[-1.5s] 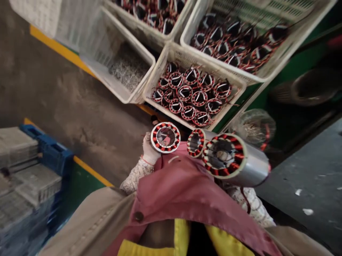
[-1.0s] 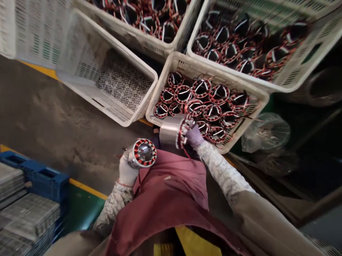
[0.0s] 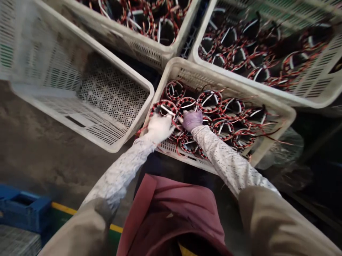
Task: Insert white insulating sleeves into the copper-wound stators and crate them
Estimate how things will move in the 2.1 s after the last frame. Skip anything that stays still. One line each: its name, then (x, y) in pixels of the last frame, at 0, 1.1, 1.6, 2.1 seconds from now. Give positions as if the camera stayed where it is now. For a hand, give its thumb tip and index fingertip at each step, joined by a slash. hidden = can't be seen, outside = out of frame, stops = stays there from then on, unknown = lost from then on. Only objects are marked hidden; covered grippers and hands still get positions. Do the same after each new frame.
left hand: (177, 129)/(168, 125) (179, 121)/(171, 118) (168, 130)/(170, 126) (200, 166)/(198, 165)
right hand: (178, 118)/(184, 117) (189, 108)/(186, 102) (181, 110)/(181, 98) outside

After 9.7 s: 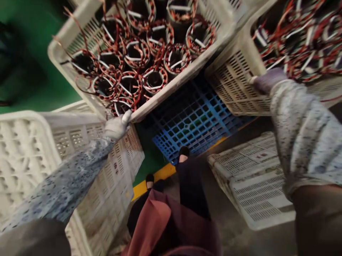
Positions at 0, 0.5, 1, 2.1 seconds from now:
white plastic crate filled with stators: (289, 57) (255, 72) hidden (227, 98)
left hand: (130, 125)/(129, 111) (135, 123)/(134, 105) (141, 111)/(139, 94) (143, 107)/(140, 91)
right hand: (246, 78)/(265, 81) (234, 84)/(254, 88) unknown

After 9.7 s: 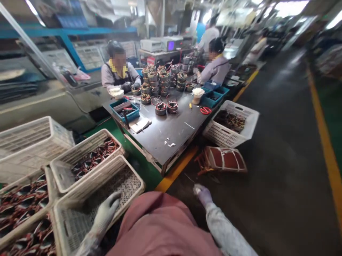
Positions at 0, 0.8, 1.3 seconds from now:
left hand: (116, 201)/(120, 197) (160, 110)/(159, 105) (170, 121)/(162, 115)
right hand: (193, 170)/(194, 170) (180, 109)/(174, 105) (178, 117)/(178, 115)

